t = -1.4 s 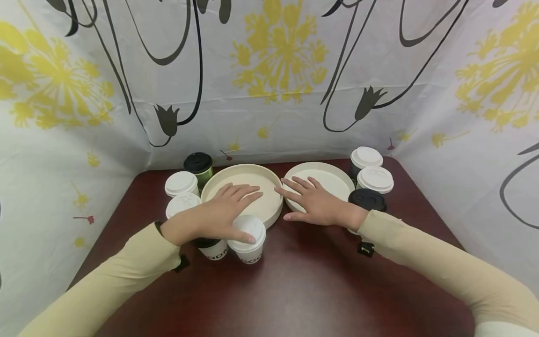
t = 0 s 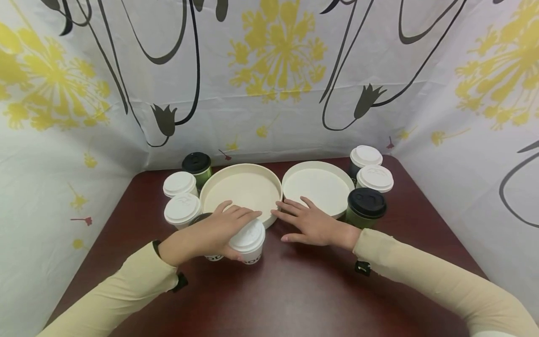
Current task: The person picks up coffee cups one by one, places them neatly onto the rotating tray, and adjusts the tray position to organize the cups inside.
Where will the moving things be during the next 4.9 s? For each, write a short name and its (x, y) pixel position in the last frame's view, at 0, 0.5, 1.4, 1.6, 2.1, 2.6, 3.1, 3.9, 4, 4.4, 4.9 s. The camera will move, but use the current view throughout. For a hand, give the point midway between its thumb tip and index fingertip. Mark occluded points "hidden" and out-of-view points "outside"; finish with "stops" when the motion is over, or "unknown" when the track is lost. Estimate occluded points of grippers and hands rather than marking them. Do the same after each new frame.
white paper cup with white lid: (248, 241) (248, 240) (253, 235) (254, 232) (255, 225) (254, 213) (249, 199) (245, 196) (245, 197) (244, 200) (244, 204)
left hand: (257, 236) (257, 235) (262, 228) (264, 224) (264, 218) (262, 207) (258, 193) (254, 189) (254, 189) (253, 193) (254, 197)

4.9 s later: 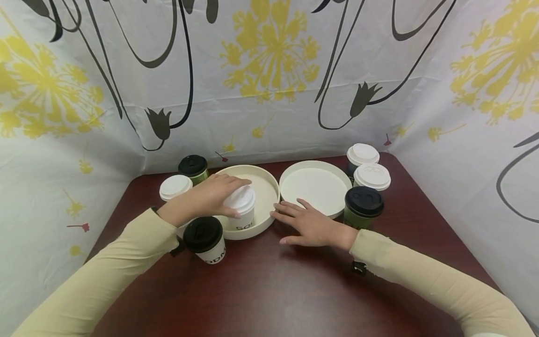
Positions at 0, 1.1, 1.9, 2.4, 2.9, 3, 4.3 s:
left hand: (250, 199) (250, 201) (250, 202) (249, 201) (254, 213) (263, 230) (274, 250)

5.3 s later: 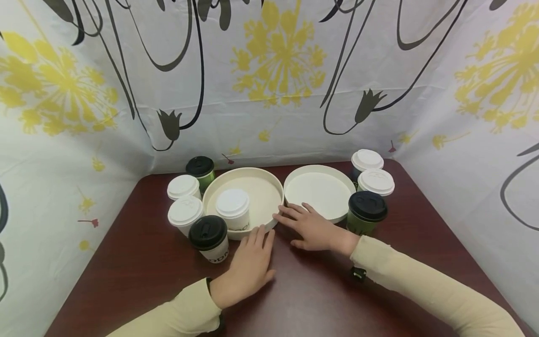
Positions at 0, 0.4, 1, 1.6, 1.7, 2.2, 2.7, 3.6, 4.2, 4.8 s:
white paper cup with white lid: (234, 210) (231, 209) (225, 207) (220, 204) (220, 204) (218, 202) (216, 198) (215, 193) stops
left hand: (279, 252) (281, 249) (277, 250) (276, 251) (278, 252) (279, 254) (271, 250) (262, 252) (256, 234) (224, 232)
right hand: (287, 230) (284, 233) (286, 226) (286, 227) (286, 229) (283, 229) (287, 223) (289, 219) stops

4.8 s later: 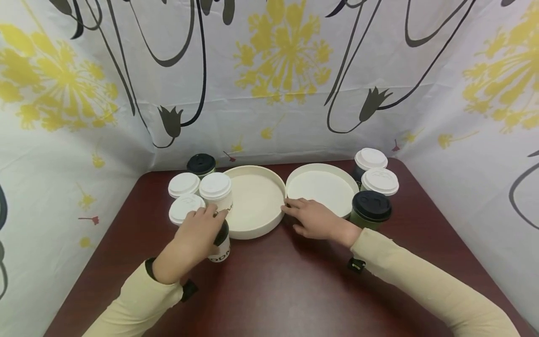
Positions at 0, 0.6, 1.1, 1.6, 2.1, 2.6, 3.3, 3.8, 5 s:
white paper cup with black lid: (216, 240) (215, 240) (215, 239) (215, 239) (215, 239) (216, 238) (222, 236) (224, 234) (227, 222)
left hand: (226, 231) (224, 234) (221, 236) (223, 235) (224, 234) (222, 234) (228, 229) (230, 227) (231, 214)

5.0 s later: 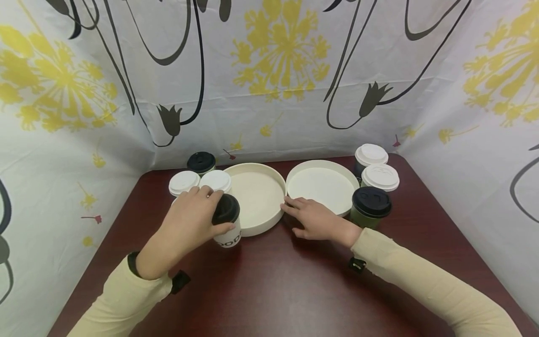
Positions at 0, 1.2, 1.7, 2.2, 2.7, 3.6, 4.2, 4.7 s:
white paper cup with black lid: (225, 220) (229, 204) (234, 200) (238, 203) stops
left hand: (231, 212) (237, 195) (241, 192) (246, 194) (247, 195) (246, 198) stops

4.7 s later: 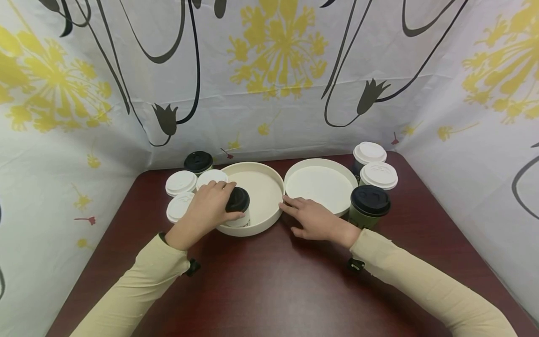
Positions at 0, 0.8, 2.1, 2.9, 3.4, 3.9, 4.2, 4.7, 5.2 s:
white paper cup with black lid: (236, 207) (236, 206) (233, 207) (233, 207) (232, 207) (228, 206) (226, 205) stops
left hand: (243, 200) (243, 200) (278, 240) (277, 244) (276, 245) (268, 250) (265, 251) (267, 250) (266, 246)

